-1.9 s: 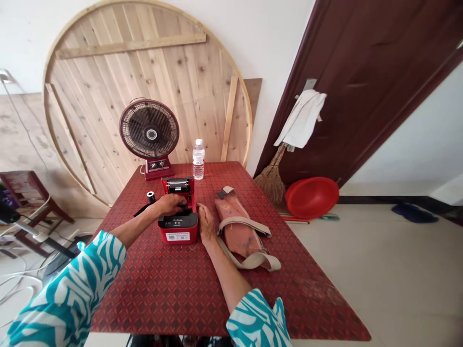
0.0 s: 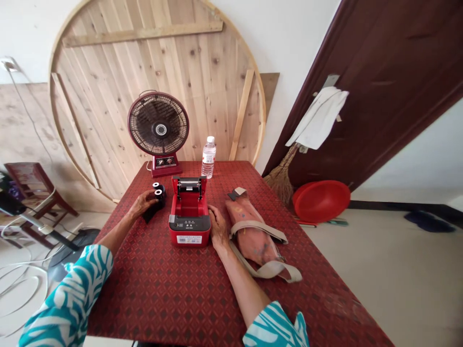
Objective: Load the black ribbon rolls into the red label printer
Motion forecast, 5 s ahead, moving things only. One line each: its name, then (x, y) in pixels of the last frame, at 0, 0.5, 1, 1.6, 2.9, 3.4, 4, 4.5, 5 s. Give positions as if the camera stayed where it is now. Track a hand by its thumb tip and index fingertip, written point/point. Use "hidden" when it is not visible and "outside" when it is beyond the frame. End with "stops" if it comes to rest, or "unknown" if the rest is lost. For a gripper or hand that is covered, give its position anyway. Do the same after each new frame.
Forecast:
black ribbon roll with white core: (158, 196) (171, 192) (190, 206) (188, 211) stops
left hand: (161, 201)/(159, 194) (170, 200)/(170, 191) (187, 212)/(193, 208) (190, 228)/(188, 209) (192, 232)/(168, 201) (192, 232)/(172, 202) (169, 216)/(170, 207) (171, 219)/(171, 206) (171, 221)/(171, 207)
right hand: (210, 211)/(204, 207) (210, 211)/(204, 206) (209, 212)/(204, 206) (209, 212)/(204, 207) (216, 206)/(207, 197) (214, 218)/(202, 211) (217, 214)/(212, 209) stops

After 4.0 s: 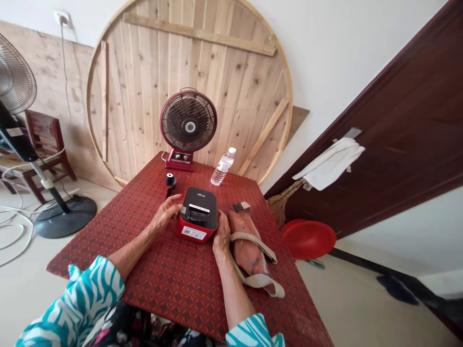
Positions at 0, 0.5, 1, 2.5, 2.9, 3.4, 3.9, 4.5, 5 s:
black ribbon roll with white core: (170, 179) (170, 179) (170, 179) (170, 179) (170, 179) (170, 179) (170, 179) (174, 173) (199, 202)
black ribbon roll with white core: (199, 205) (199, 205) (199, 205) (199, 203) (205, 199) (161, 184) stops
left hand: (182, 204)/(181, 196) (182, 207)/(182, 196) (182, 209)/(181, 197) (201, 208)/(204, 205) (204, 204)/(208, 199) (164, 185)/(158, 178) (166, 175)/(163, 172) (175, 175)/(176, 172) (197, 207)/(201, 205)

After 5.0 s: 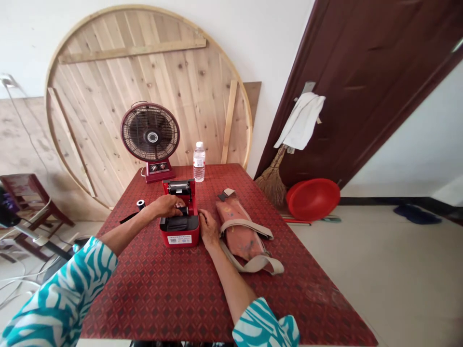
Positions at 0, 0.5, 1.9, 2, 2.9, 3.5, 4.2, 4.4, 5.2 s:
left hand: (180, 215)/(185, 210) (185, 211)/(187, 207) (174, 240)/(180, 232) (175, 240)/(180, 232) (177, 241)/(184, 233) (177, 241)/(184, 233) (167, 228)/(169, 215) (155, 223)/(158, 213) (164, 219)/(165, 210)
right hand: (201, 214)/(195, 211) (201, 214)/(194, 211) (202, 210)/(198, 206) (202, 196)/(200, 191) (199, 195)/(191, 195) (200, 211)/(189, 209) (198, 215)/(188, 211) (198, 215)/(188, 211) (206, 215)/(202, 206)

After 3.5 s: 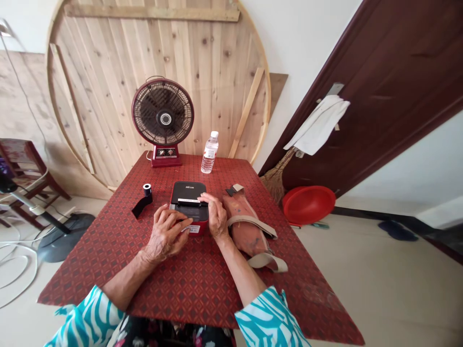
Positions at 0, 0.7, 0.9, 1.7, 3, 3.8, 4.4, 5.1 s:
black ribbon roll with white core: (188, 203) (188, 203) (188, 203) (188, 203) (188, 203) (189, 201) (164, 174) (164, 183)
left hand: (186, 230)/(194, 223) (177, 216)/(179, 203) (164, 209)/(167, 200) (172, 207)/(172, 197) (184, 194)/(187, 192) (189, 204)/(192, 202) (164, 176)/(167, 168) (163, 185)/(164, 180)
right hand: (212, 203)/(200, 199) (209, 206)/(198, 201) (210, 207)/(198, 201) (217, 208)/(212, 198) (216, 205)/(209, 200) stops

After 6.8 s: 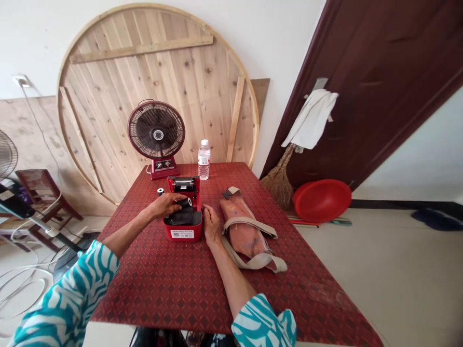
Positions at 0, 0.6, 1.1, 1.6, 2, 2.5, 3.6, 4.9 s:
left hand: (180, 208)/(189, 200) (184, 209)/(190, 206) (184, 215)/(186, 215) (184, 216)/(186, 210) (182, 216)/(169, 192) (180, 215)/(168, 193) (186, 227)/(180, 210) (169, 215)/(171, 206)
right hand: (206, 210)/(201, 206) (206, 210)/(200, 206) (205, 211)/(200, 207) (205, 183)/(203, 178) (197, 196)/(196, 188) (188, 219)/(188, 200) (202, 217)/(194, 207) (210, 212)/(207, 204)

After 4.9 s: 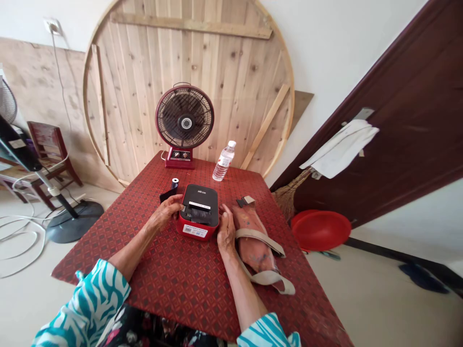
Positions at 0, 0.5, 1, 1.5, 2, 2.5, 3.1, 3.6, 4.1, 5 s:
black ribbon roll with white core: (175, 183) (175, 183) (175, 183) (175, 183) (175, 183) (175, 183) (175, 183) (178, 182) (202, 190) (210, 203)
black ribbon roll with white core: (200, 205) (200, 205) (200, 205) (202, 201) (213, 200) (161, 174) (174, 180) (183, 185) stops
left hand: (184, 207)/(184, 197) (183, 206)/(182, 196) (199, 199)/(201, 198) (197, 202)/(203, 205) (200, 200)/(210, 197) (157, 173)/(154, 168) (165, 178)/(166, 172) (174, 180)/(177, 178) (195, 190)/(196, 181) (206, 203)/(206, 203)
right hand: (226, 214)/(222, 205) (225, 213)/(219, 204) (222, 210)/(215, 203) (223, 209)/(215, 203) (222, 210)/(214, 203) (220, 210)/(214, 204) stops

